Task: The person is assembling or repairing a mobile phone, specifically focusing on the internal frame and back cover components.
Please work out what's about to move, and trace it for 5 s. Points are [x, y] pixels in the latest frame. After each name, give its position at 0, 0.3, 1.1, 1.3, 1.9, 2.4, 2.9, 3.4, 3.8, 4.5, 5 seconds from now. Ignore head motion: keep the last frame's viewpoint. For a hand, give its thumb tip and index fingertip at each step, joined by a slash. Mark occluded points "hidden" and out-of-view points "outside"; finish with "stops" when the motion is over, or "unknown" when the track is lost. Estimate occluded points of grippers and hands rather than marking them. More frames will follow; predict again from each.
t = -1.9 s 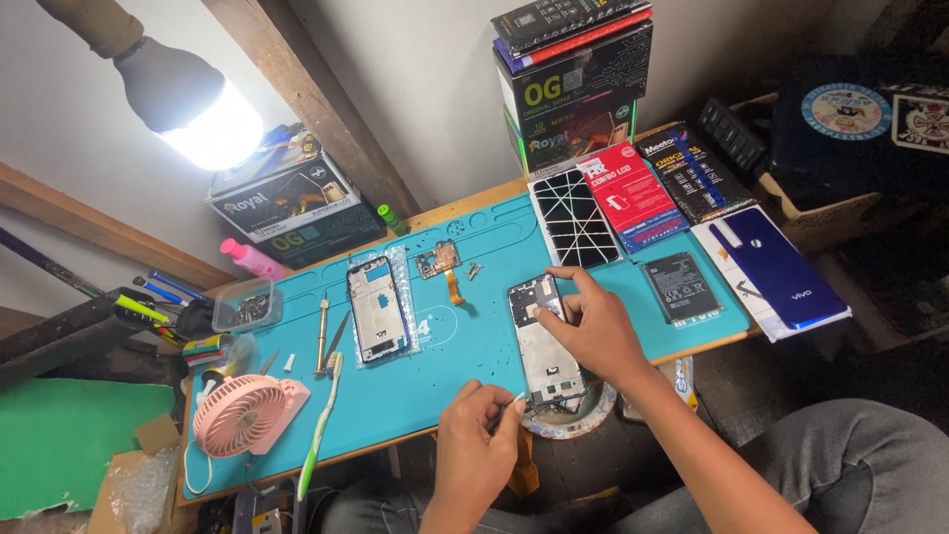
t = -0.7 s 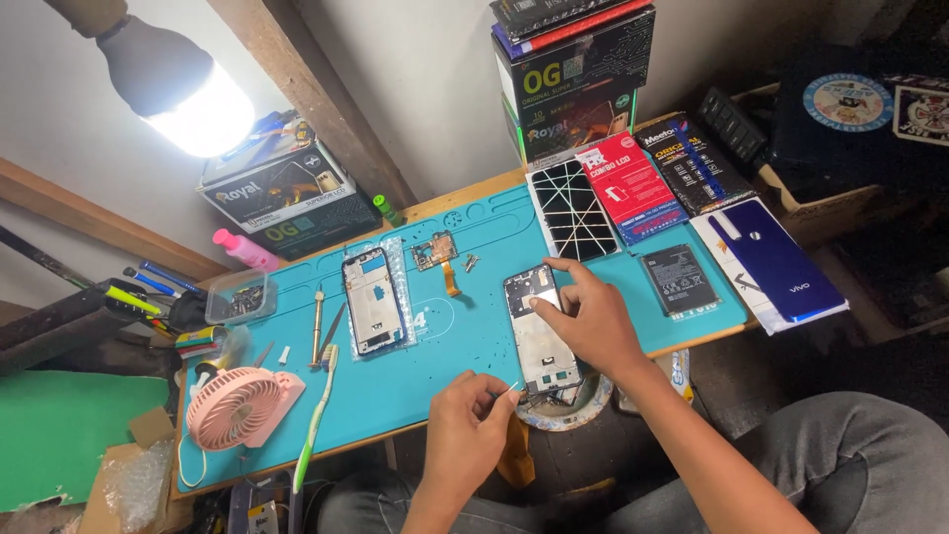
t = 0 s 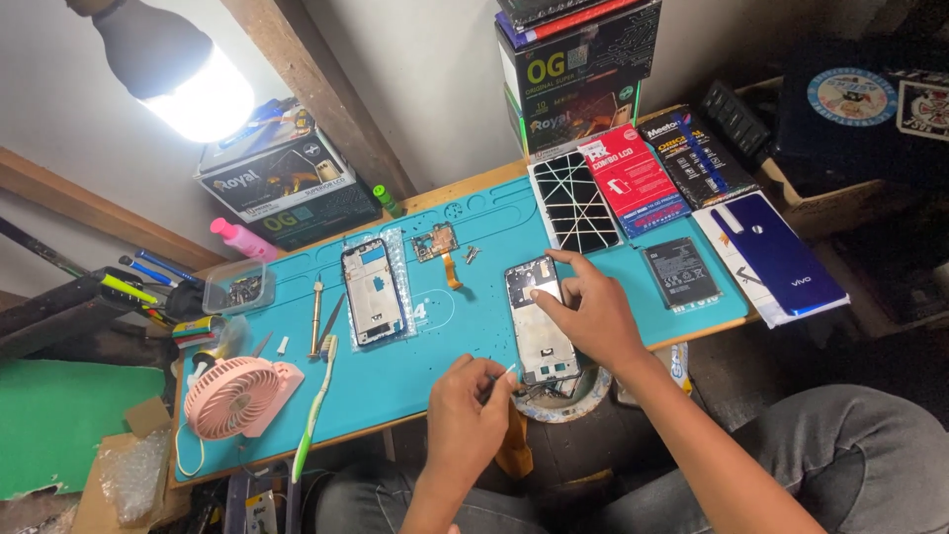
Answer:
black and silver phone mid-frame: [540, 322] [540, 324] [542, 323] [547, 329] [543, 293] [556, 292] [543, 305] [555, 301] [555, 304] [558, 303] [565, 306]
small metal pry tool: [500, 378] [501, 380] [489, 295] [463, 297] [449, 334] [449, 351] [455, 328] [471, 336] [476, 346] [475, 347] [476, 334]
left hand: [515, 378]/[510, 394] [513, 377]/[511, 392] [500, 288]/[500, 293] [487, 286]/[480, 292] [471, 326]/[475, 323] [469, 333]/[483, 326] [497, 319]/[485, 290] [502, 330]/[506, 306] [503, 335]/[509, 319] [499, 336]/[509, 325] [504, 331]/[504, 304]
right hand: [535, 296]/[544, 253] [535, 295]/[544, 252] [541, 296]/[548, 255] [537, 302]/[537, 253] [631, 292]/[575, 264] [555, 298]/[599, 292] [553, 301]/[565, 287] [561, 296]/[555, 293] [556, 301]/[537, 278] [557, 299]/[534, 279] [567, 300]/[574, 269]

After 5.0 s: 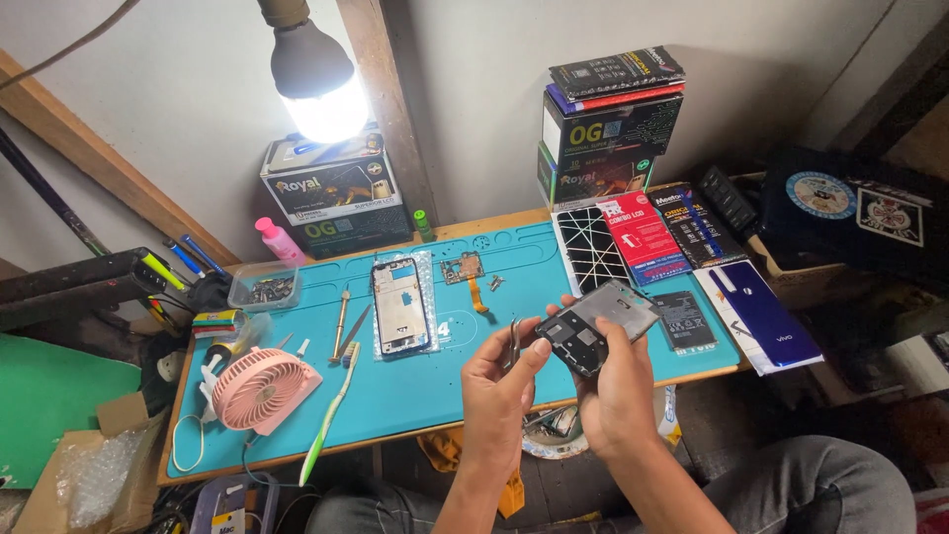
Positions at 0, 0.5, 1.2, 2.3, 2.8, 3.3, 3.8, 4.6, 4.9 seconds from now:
black and silver phone mid-frame: [596, 326] [588, 323] [540, 310] [558, 361] [561, 365] [550, 365] [552, 362] [544, 372] [544, 372]
small metal pry tool: [513, 344] [504, 333] [472, 317] [471, 324] [472, 329] [466, 325] [471, 331] [463, 329] [464, 334]
left hand: [543, 342]/[539, 321] [536, 329]/[536, 319] [502, 309]/[505, 307] [497, 319]/[504, 297] [499, 323]/[508, 310] [489, 319]/[501, 304] [502, 326]/[501, 293] [498, 322]/[495, 296] [496, 323]/[492, 298]
right hand: [599, 322]/[604, 297] [616, 306]/[574, 303] [586, 313]/[519, 348] [576, 346]/[571, 327] [579, 344]/[573, 309] [563, 348]/[565, 315] [561, 346]/[567, 312] [550, 349]/[558, 312] [552, 349]/[558, 313]

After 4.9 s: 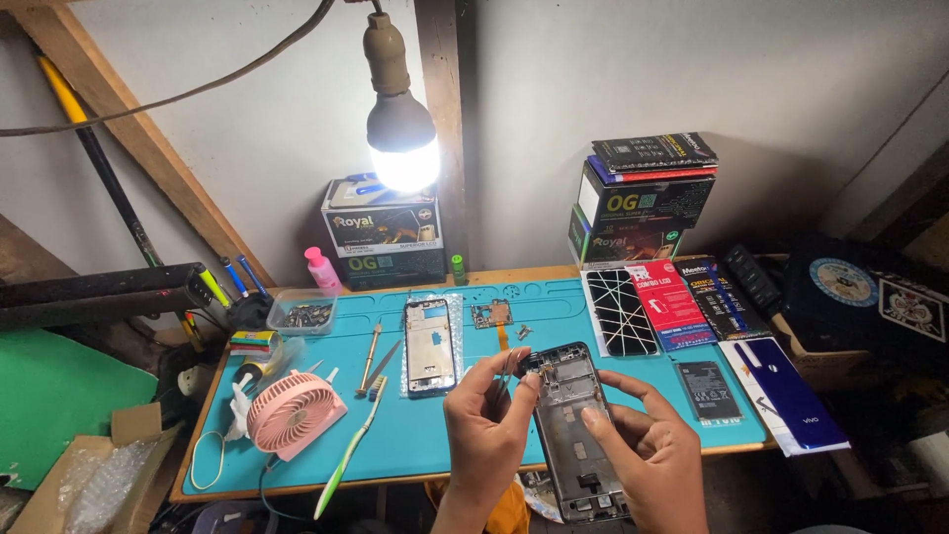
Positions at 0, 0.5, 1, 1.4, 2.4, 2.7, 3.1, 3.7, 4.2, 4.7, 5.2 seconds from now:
left hand: [534, 377]/[531, 352] [538, 380]/[525, 355] [543, 380]/[537, 376] [536, 387]/[530, 353] [524, 385]/[537, 368] stops

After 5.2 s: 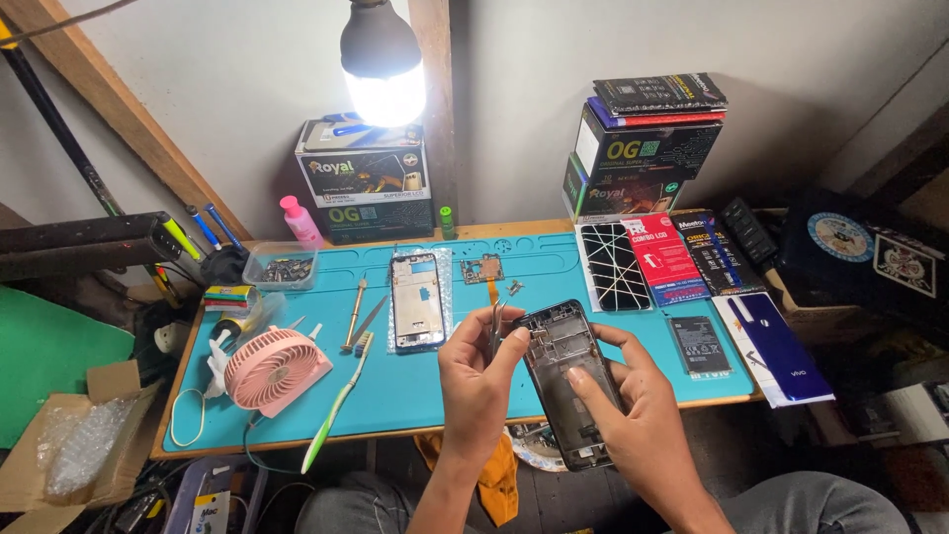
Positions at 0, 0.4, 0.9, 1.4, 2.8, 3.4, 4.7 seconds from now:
black and silver phone mid-frame: [571, 384] [571, 383] [571, 384] [580, 403] [582, 408] [580, 412] [573, 379]
small metal pry tool: [494, 329] [494, 328] [494, 329] [503, 342] stops
left hand: [524, 331]/[524, 316] [520, 329]/[522, 315] [528, 333]/[522, 318] [526, 352]/[540, 331] [531, 359]/[540, 331] [534, 352]/[538, 333] [527, 356]/[532, 321]

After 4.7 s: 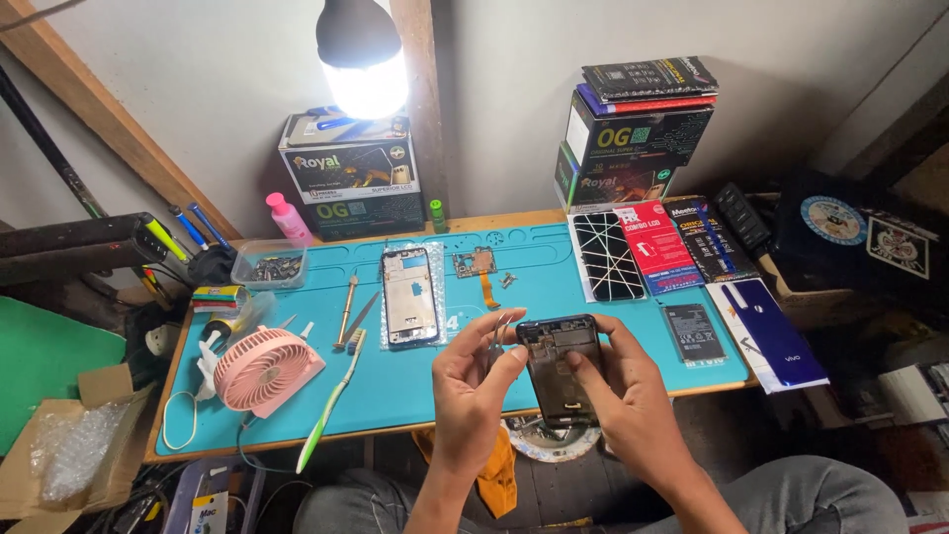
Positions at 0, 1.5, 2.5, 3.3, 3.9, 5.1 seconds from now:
black and silver phone mid-frame: [566, 371] [604, 305] [567, 318] [593, 320] [619, 315] [614, 326]
small metal pry tool: [494, 338] [555, 373] [467, 327] [474, 354] [479, 373] [499, 355]
left hand: [519, 350]/[524, 314] [590, 364]/[586, 355] [492, 321]/[494, 306] [556, 388]/[573, 370] [499, 362]/[489, 335] [507, 360]/[505, 346]
right hand: [571, 356]/[563, 329] [589, 329]/[593, 295] [665, 301]/[641, 280] [632, 294]/[581, 290] [624, 324]/[626, 301] [604, 328]/[613, 311]

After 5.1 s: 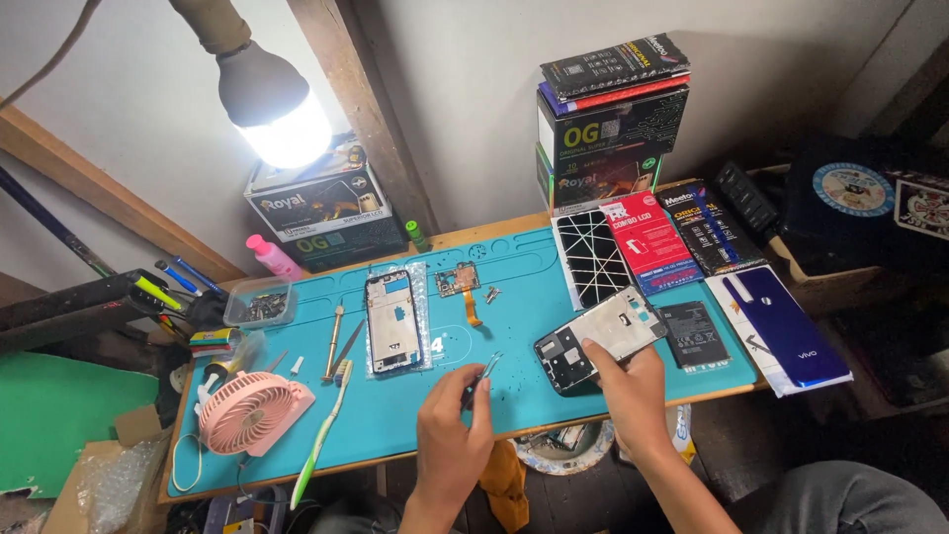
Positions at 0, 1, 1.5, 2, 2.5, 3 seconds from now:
small metal pry tool: [479, 380] [505, 368] [510, 372] stops
left hand: [486, 384]/[485, 369] [515, 362]/[514, 379] [521, 364]/[518, 385] stops
right hand: [587, 343]/[599, 322] [586, 356]/[589, 359] [586, 360]/[587, 368] [585, 360]/[584, 369] [583, 359]/[586, 400] [581, 354]/[588, 392]

